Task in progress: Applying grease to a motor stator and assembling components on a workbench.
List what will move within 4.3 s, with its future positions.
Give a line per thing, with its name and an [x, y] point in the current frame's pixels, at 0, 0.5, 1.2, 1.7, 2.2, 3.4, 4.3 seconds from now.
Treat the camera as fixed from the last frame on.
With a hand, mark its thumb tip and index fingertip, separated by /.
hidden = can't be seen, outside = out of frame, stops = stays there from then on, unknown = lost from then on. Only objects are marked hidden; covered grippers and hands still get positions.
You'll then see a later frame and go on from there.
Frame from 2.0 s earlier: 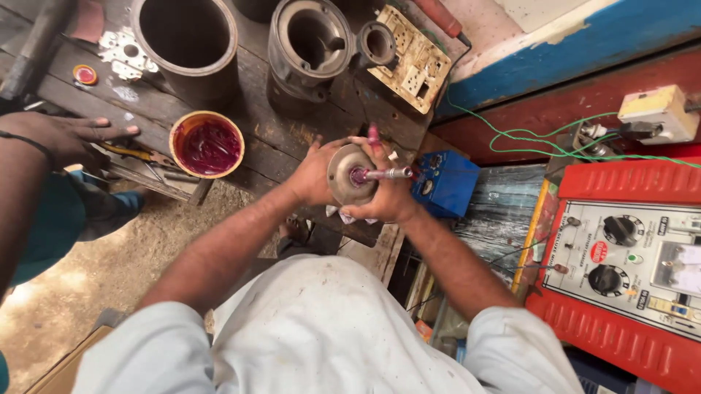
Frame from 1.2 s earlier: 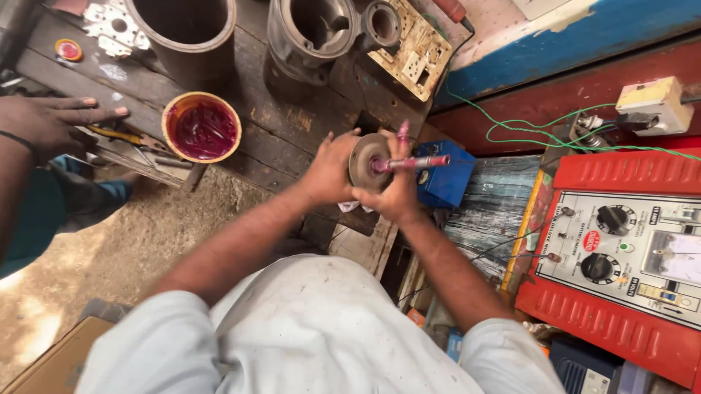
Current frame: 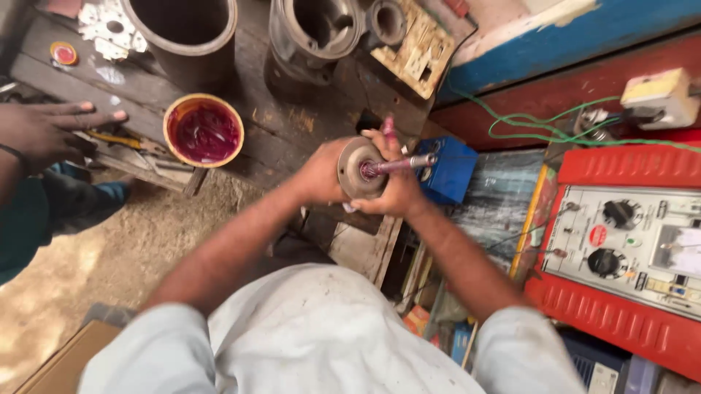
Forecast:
motor armature with shaft and round plate: [364, 170] [364, 170] [377, 173] [379, 181] [374, 183] [373, 171] [359, 138]
left hand: [367, 189]/[372, 151] [368, 196]/[376, 154] [385, 197]/[390, 164] [374, 209]/[385, 175] [381, 204]/[383, 171] [380, 189]/[375, 150] [360, 146]/[341, 117]
right hand: [350, 198]/[377, 123] [352, 202]/[383, 129] [361, 211]/[386, 140] [367, 220]/[389, 143] [359, 217]/[388, 148] [352, 202]/[394, 135] [331, 157]/[377, 113]

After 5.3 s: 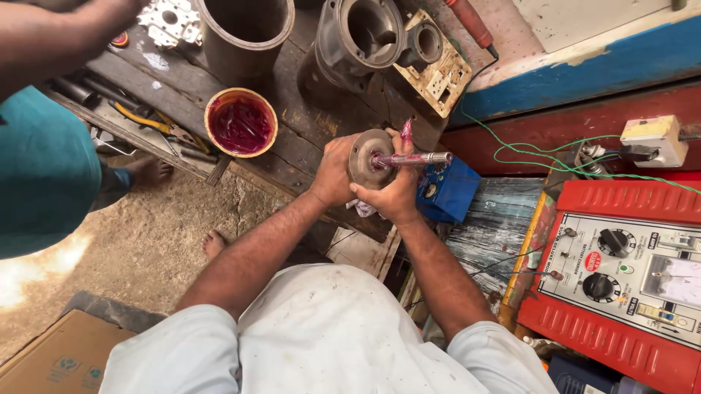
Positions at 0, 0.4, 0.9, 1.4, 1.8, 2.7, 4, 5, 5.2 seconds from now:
motor armature with shaft and round plate: [373, 161] [379, 154] [383, 154] [372, 160] [384, 153] [388, 163] stops
left hand: [379, 177]/[376, 140] [381, 168]/[371, 136] [373, 173]/[370, 132] [366, 187]/[354, 133] [385, 179]/[382, 136] [387, 188]/[384, 143] stops
right hand: [352, 186]/[389, 131] [353, 175]/[401, 132] [360, 181]/[401, 129] [349, 189]/[397, 131] [395, 204]/[428, 173] [424, 203]/[401, 175] [404, 207]/[398, 179] [393, 202]/[390, 176] [397, 196]/[400, 161]

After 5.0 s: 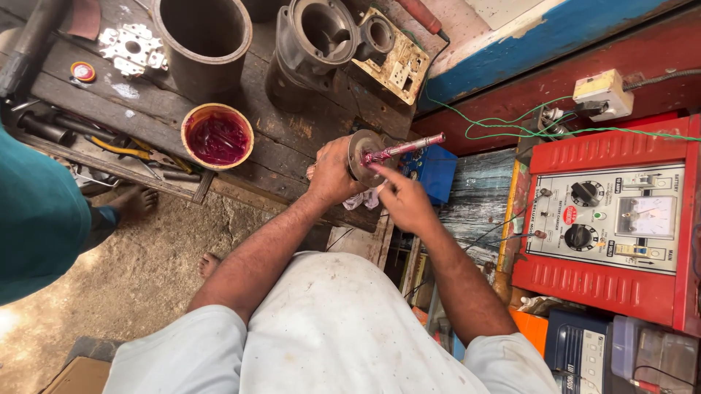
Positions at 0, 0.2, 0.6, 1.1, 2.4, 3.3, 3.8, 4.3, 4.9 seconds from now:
motor armature with shaft and round plate: [367, 156] [367, 156] [369, 156] [365, 154] [361, 145] [347, 151] [342, 160] [308, 160] [321, 175]
left hand: [377, 179]/[362, 137] [377, 179]/[364, 136] [373, 177]/[364, 137] [373, 175]/[361, 134] [372, 165]/[353, 130] [357, 176]/[350, 133] [359, 181]/[351, 144] [333, 176]/[304, 139] [358, 189]/[356, 184]
right hand: [381, 189]/[374, 165] [383, 182]/[380, 149] [396, 181]/[393, 148] [388, 190]/[394, 151] [391, 167]/[386, 126] [379, 171]/[387, 127] [405, 177]/[425, 133] [414, 153]/[442, 91] [439, 164]/[454, 75]

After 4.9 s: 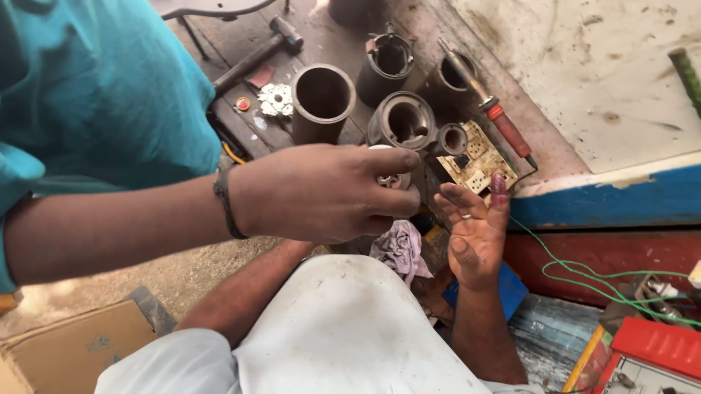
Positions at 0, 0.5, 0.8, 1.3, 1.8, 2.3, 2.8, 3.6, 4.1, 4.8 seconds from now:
motor armature with shaft and round plate: [358, 214] [356, 222] [353, 232] [349, 232] [356, 232] [358, 217] [360, 205] [351, 202] [357, 199] [365, 199]
metal pinion drive gear: [389, 175] hidden hidden hidden hidden hidden [371, 189] [356, 187] [361, 182] [377, 183]
left hand: [369, 216]/[370, 213] [391, 209]/[388, 204] [377, 213]/[380, 215] [378, 210]/[361, 212] [372, 210]/[363, 208] [369, 213]/[353, 223] [364, 217]/[353, 192] [364, 229]/[363, 195] [368, 217]/[364, 181] [373, 223]/[372, 189]
right hand: [456, 240]/[498, 176] [438, 238]/[470, 178] [418, 231]/[456, 169] [406, 226]/[445, 160] [414, 226]/[448, 151] [448, 208]/[438, 149] [429, 205]/[420, 148] [360, 190]/[406, 156] [374, 182]/[426, 156] [386, 182]/[439, 166]

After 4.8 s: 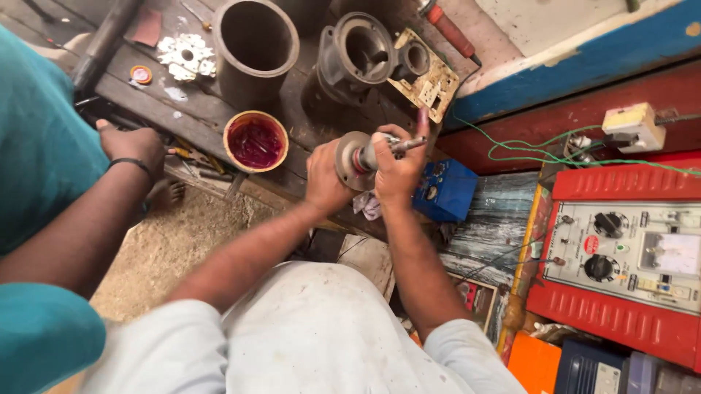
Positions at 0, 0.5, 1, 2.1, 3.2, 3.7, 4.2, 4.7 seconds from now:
motor armature with shaft and round plate: [355, 162] [345, 169] [343, 173] [350, 137] [362, 137] [367, 132] [371, 130] [370, 127]
metal pinion drive gear: [380, 152] [372, 160] [368, 164] [373, 114] [379, 112] [382, 103] [388, 101] [377, 95]
left hand: [370, 185]/[360, 150] [361, 184]/[352, 144] [355, 191]/[338, 151] [366, 157]/[348, 122] [382, 151]/[362, 118] [391, 142]/[366, 117] [390, 135]/[366, 116] [388, 135]/[362, 119]
right hand: [377, 141]/[423, 106] [365, 156]/[410, 105] [353, 156]/[405, 116] [368, 114]/[429, 88] [393, 176]/[438, 145] [408, 176]/[450, 147] [392, 142]/[427, 102] [391, 146]/[422, 104]

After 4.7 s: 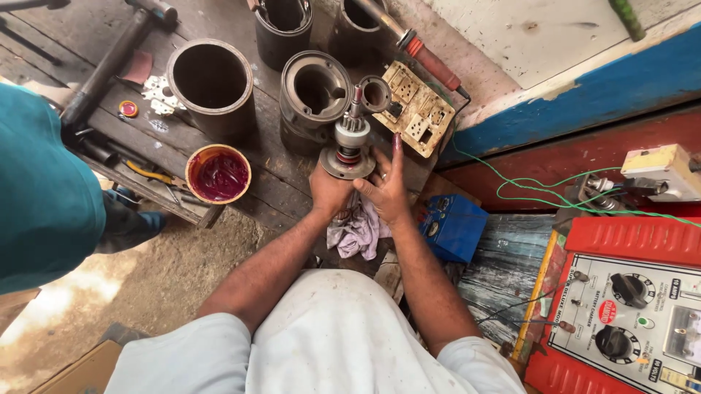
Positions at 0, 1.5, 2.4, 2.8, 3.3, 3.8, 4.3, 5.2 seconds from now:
yellow tub of red grease: [218, 174] [218, 174] [217, 184] [224, 188] [221, 187] [225, 192] [197, 214] [211, 200]
metal pinion drive gear: [352, 130] [366, 125] stops
left hand: [363, 170]/[339, 154] [266, 232]/[247, 222] [247, 204]/[196, 165] [257, 209]/[198, 165] [251, 208]/[197, 162] [241, 212]/[213, 161] [243, 221]/[173, 199] [248, 223]/[184, 172]
right hand: [359, 183]/[399, 139] [371, 199]/[411, 160] [288, 236]/[259, 196] [266, 240]/[246, 188] [263, 240]/[260, 182] [287, 223]/[261, 200] [347, 191]/[259, 206] [281, 229]/[266, 170]

